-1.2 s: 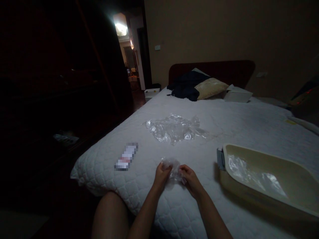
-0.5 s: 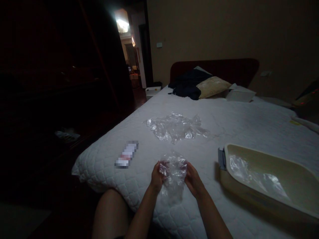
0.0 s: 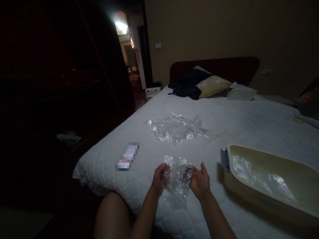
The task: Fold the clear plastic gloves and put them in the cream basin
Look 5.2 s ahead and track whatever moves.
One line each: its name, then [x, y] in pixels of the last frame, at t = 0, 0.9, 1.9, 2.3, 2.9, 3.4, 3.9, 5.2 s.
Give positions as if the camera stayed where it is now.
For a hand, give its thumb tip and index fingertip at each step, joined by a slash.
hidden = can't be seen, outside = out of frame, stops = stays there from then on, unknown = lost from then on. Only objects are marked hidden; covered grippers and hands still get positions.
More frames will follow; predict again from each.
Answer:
clear plastic glove: [177, 178] [177, 194] [179, 182] [179, 178] [180, 180] [180, 176] [177, 171] [178, 170]
left hand: [165, 165]/[167, 166] [175, 170]/[174, 174] [170, 170]/[172, 172] [169, 170]/[167, 170] [170, 168]/[168, 166] [168, 164]/[168, 164] [162, 161]/[160, 160] [155, 156]/[163, 156]
right hand: [198, 163]/[190, 166] [183, 175]/[183, 177] [190, 178]/[191, 171] [191, 174]/[189, 165] [192, 170]/[192, 170] [193, 168]/[193, 167] [194, 167]/[197, 164] [200, 161]/[199, 160]

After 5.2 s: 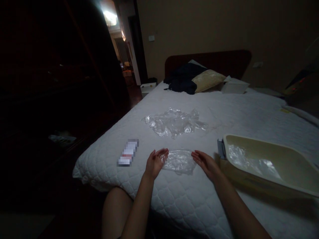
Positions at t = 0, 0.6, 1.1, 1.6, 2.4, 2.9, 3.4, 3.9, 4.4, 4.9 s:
clear plastic glove: [178, 161] [176, 162] [177, 165] [174, 172] [176, 169] [179, 172] [180, 173] [180, 173] [179, 171] [177, 168]
left hand: [156, 151]/[164, 150] [166, 157]/[166, 152] [178, 192]/[184, 189] [166, 171]/[168, 167] [168, 160]/[170, 152] [167, 160]/[169, 152] [167, 160]/[170, 153] [167, 160]/[169, 152] [161, 155]/[164, 151] [155, 157]/[157, 154]
right hand: [199, 152]/[197, 152] [181, 150]/[179, 150] [176, 149]/[176, 152] [174, 152]/[173, 152] [190, 193]/[184, 188] [205, 185]/[206, 190] [206, 186]/[208, 186] [206, 188]/[212, 189] [206, 185]/[212, 192] [178, 198]/[178, 197]

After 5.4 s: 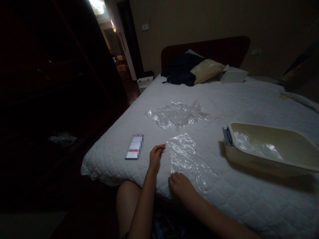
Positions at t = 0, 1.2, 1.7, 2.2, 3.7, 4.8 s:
left hand: [161, 149]/[164, 146] [174, 160]/[173, 160] [175, 162]/[173, 162] [173, 160]/[174, 158] [174, 158]/[175, 159] [173, 148]/[172, 146]
right hand: [172, 183]/[170, 183] [185, 154]/[182, 154] [184, 154]/[182, 153] [183, 155]/[183, 156] [182, 193]/[182, 195] [199, 143]/[197, 145]

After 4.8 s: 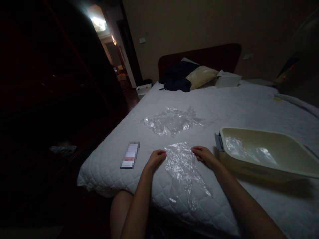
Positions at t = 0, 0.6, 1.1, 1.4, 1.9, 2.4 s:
clear plastic glove: [183, 170] [183, 172] [183, 175] [183, 177] stops
right hand: [192, 149]/[192, 151] [194, 151]/[192, 154] [194, 153]/[192, 153] [194, 154]/[193, 153] [197, 152]/[195, 150] [184, 151]/[183, 151]

